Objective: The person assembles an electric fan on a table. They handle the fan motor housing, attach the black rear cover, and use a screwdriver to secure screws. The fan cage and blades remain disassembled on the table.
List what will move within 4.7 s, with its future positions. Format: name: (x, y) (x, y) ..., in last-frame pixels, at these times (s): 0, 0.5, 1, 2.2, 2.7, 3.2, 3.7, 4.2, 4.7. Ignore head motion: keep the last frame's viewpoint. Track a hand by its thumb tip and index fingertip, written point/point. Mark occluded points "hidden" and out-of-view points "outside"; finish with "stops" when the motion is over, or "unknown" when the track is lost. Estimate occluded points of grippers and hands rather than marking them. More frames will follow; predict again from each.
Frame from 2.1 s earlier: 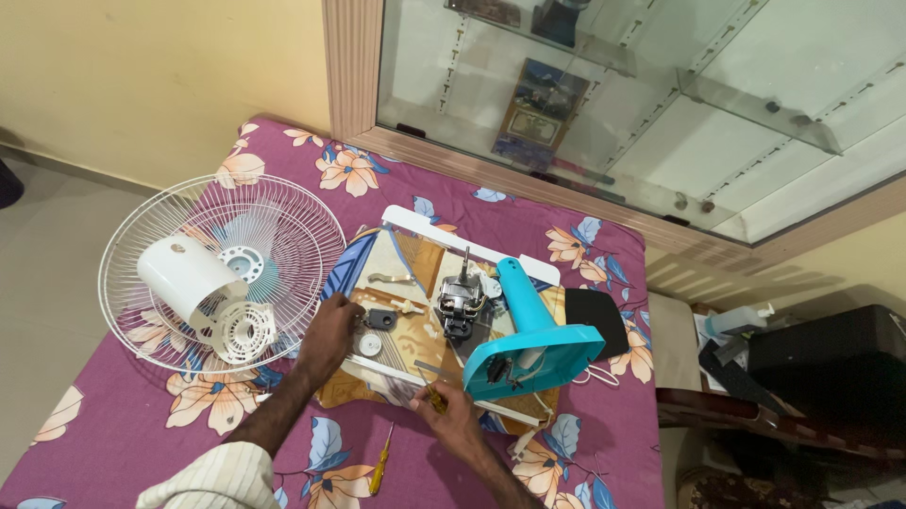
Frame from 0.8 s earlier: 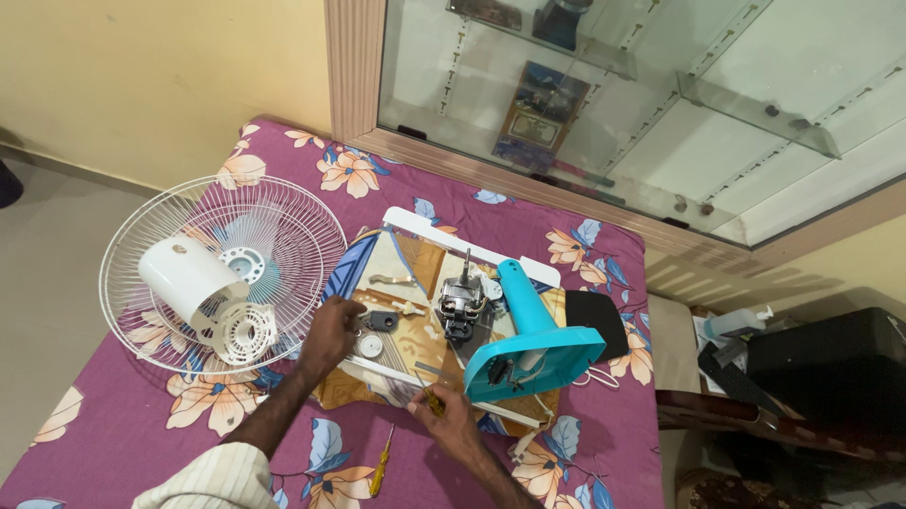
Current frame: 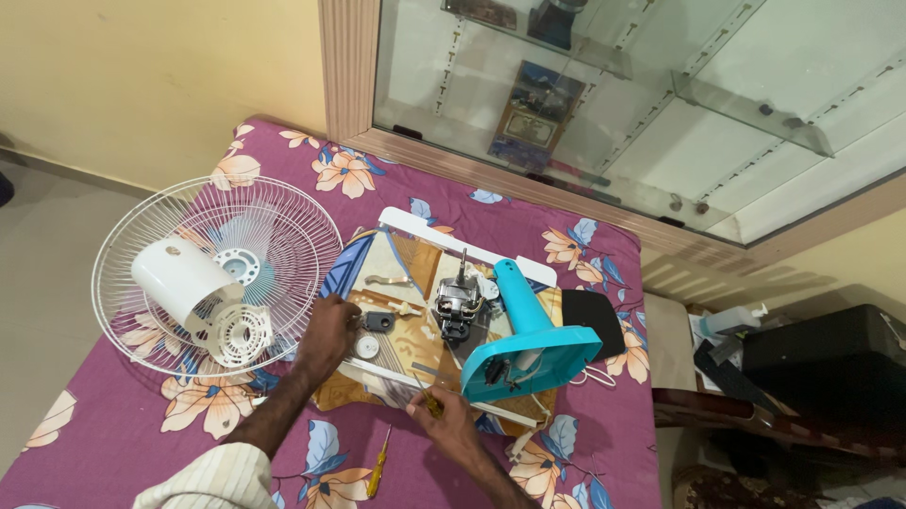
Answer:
yellow-handled screwdriver: (428, 399) (427, 399) (429, 403) (428, 406) (460, 406) (488, 422) (517, 435) (533, 420) (564, 413)
left hand: (357, 324)/(360, 318) (357, 324)/(360, 318) (356, 320)/(360, 313) (354, 330)/(360, 341) (423, 398)/(422, 395) (462, 419)/(455, 415) (488, 424)/(491, 433) (509, 418)/(504, 414) (528, 412)/(520, 416)
right hand: (411, 409)/(417, 409) (410, 408)/(415, 407) (412, 412)/(418, 413) (407, 416)/(412, 415) (432, 411)/(435, 398) (464, 427)/(463, 410) (496, 439)/(493, 420) (516, 421)/(508, 410) (532, 413)/(528, 401)

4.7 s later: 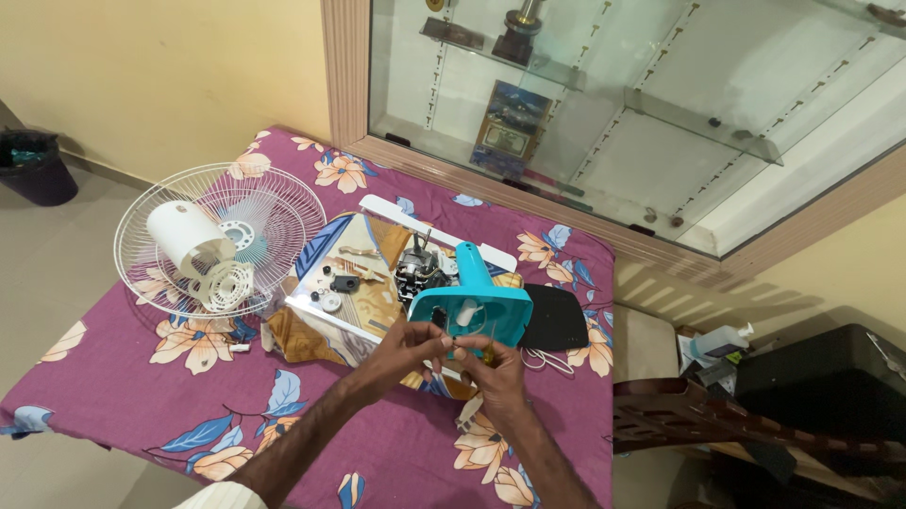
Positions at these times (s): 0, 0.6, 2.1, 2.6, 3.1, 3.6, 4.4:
yellow-handled screwdriver: (487, 355) (500, 344) (513, 301) (568, 307) (572, 307) (560, 304) (499, 318)
small metal screw: hidden (462, 333) (462, 296) (495, 300) (496, 297) (484, 296) hidden
left hand: (448, 343)/(446, 354) (453, 337)/(457, 340) (450, 302)/(453, 288) (479, 306)/(480, 281) (478, 304)/(486, 281) (469, 298)/(479, 296) (439, 308)/(445, 322)
right hand: (457, 352)/(457, 343) (466, 344)/(466, 333) (471, 305)/(469, 294) (505, 307)/(507, 291) (504, 305)/(513, 277) (491, 304)/(503, 281) (452, 321)/(451, 314)

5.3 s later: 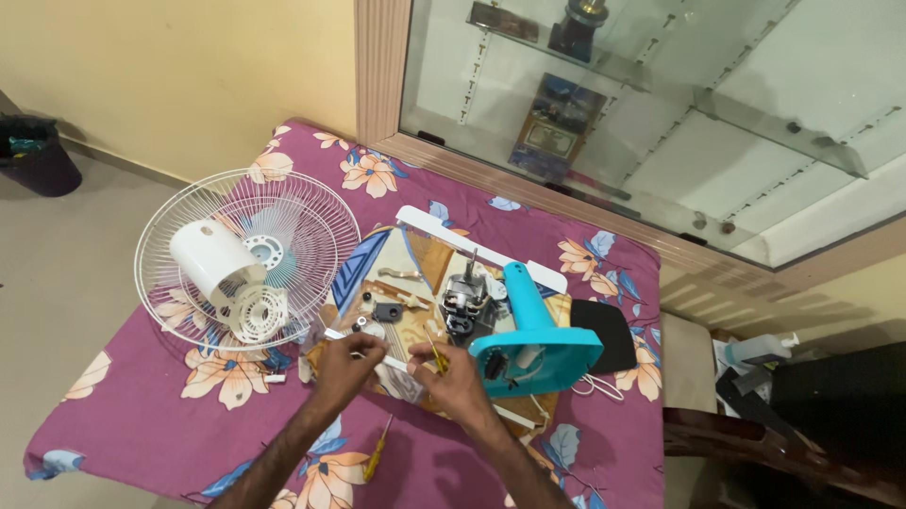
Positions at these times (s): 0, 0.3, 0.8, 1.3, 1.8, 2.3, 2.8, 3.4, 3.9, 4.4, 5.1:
yellow-handled screwdriver: (437, 356) (422, 348) (409, 339) (409, 346) (412, 348) (404, 374) (447, 455) (610, 356) (622, 340) (585, 384) (606, 411)
teal plastic fan base: (534, 348) (534, 348) (534, 348) (534, 348) (534, 348) (534, 348) (534, 348) (545, 341) (554, 315) (523, 361) (535, 352)
left hand: (382, 349)/(383, 347) (354, 320)/(351, 319) (352, 321)/(354, 315) (354, 319)/(355, 310) (356, 313)/(354, 313) (346, 305)/(344, 317) (405, 377)/(406, 384) (477, 372)/(470, 366) (482, 335)/(479, 341) (459, 387)/(455, 396) (434, 409)/(431, 403)
right hand: (411, 367)/(411, 352) (400, 362)/(400, 352) (392, 353)/(392, 344) (391, 357)/(392, 350) (391, 360)/(392, 353) (382, 389)/(383, 388) (422, 455)/(425, 454) (590, 349)/(589, 353) (607, 338)/(608, 346) (578, 393)/(573, 372) (579, 411)/(579, 399)

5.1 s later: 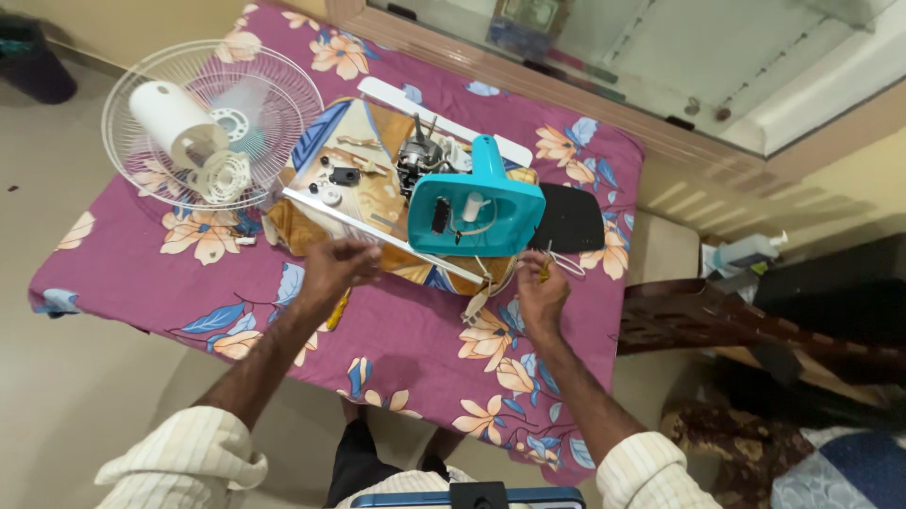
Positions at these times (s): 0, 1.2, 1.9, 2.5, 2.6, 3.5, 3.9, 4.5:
yellow-handled screwdriver: (545, 266) (492, 297) (456, 251) (425, 236) (430, 238) (464, 260) (484, 268) (497, 273)
left hand: (375, 251)/(376, 250) (458, 311)/(446, 307) (420, 267)/(421, 272) (393, 238)/(402, 249) (395, 236)/(401, 250) (432, 246)/(430, 259) (454, 255)/(452, 269) (465, 260)/(463, 273)
right hand: (518, 265)/(522, 257) (464, 317)/(458, 310) (426, 270)/(424, 265) (394, 244)/(394, 241) (394, 243)/(394, 239) (434, 256)/(435, 251) (458, 264)/(456, 260) (469, 269)/(470, 264)

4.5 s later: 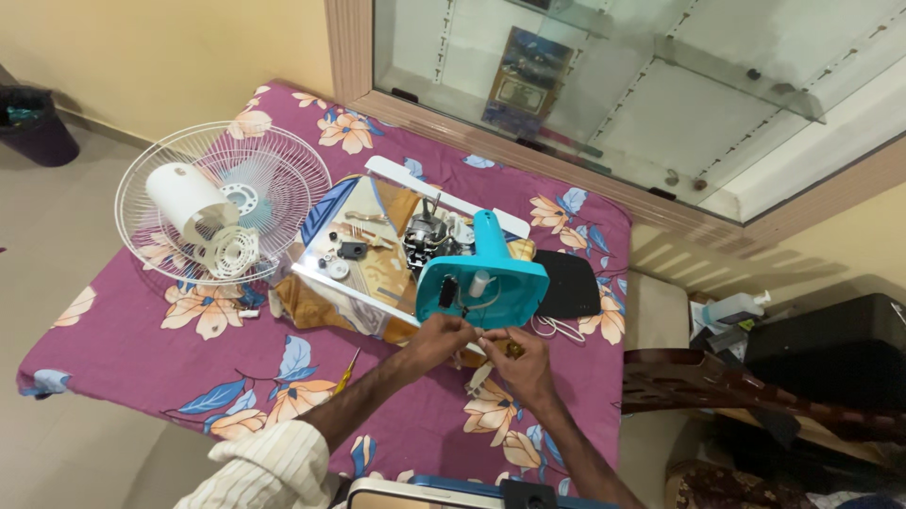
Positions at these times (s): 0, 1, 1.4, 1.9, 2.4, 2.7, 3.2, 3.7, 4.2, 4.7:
yellow-handled screwdriver: (511, 346) (522, 304) (515, 303) (515, 306) (509, 309) (520, 311) (511, 299) (511, 301) (508, 304) (505, 306)
left hand: (477, 331)/(475, 343) (480, 311)/(478, 272) (464, 300)/(474, 276) (464, 305)/(475, 292) (475, 308)/(470, 296) (474, 302)/(477, 282) (463, 292)/(473, 274) stops
right hand: (484, 343)/(483, 337) (494, 299)/(494, 297) (486, 298)/(487, 298) (485, 304)/(488, 304) (480, 312)/(481, 311) (490, 310)/(491, 309) (484, 293)/(485, 290) stops

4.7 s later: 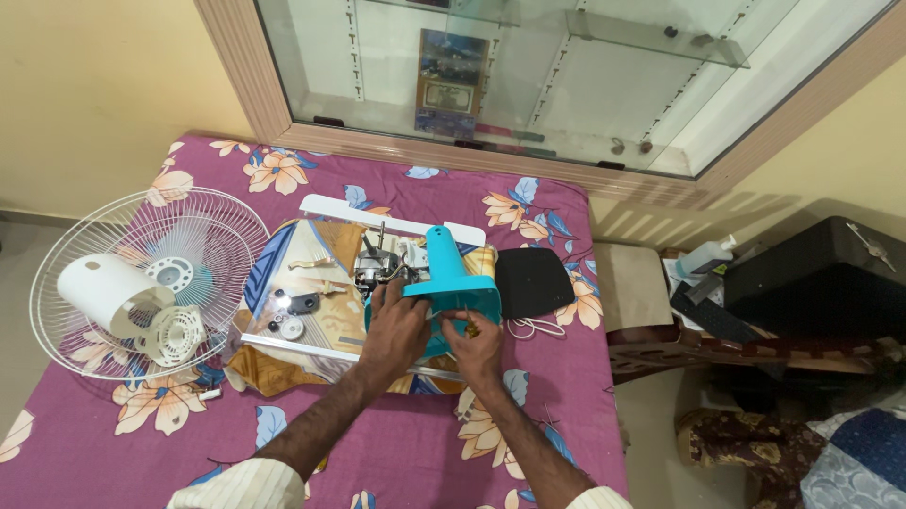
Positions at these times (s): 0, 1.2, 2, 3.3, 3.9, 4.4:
yellow-handled screwdriver: (470, 324) (465, 325) (467, 328) (455, 329) stops
right hand: (445, 322)/(443, 314) (444, 321)/(445, 317) (446, 322)/(447, 316) (455, 336)/(450, 334) (456, 335)/(444, 339) (452, 330)/(450, 333)

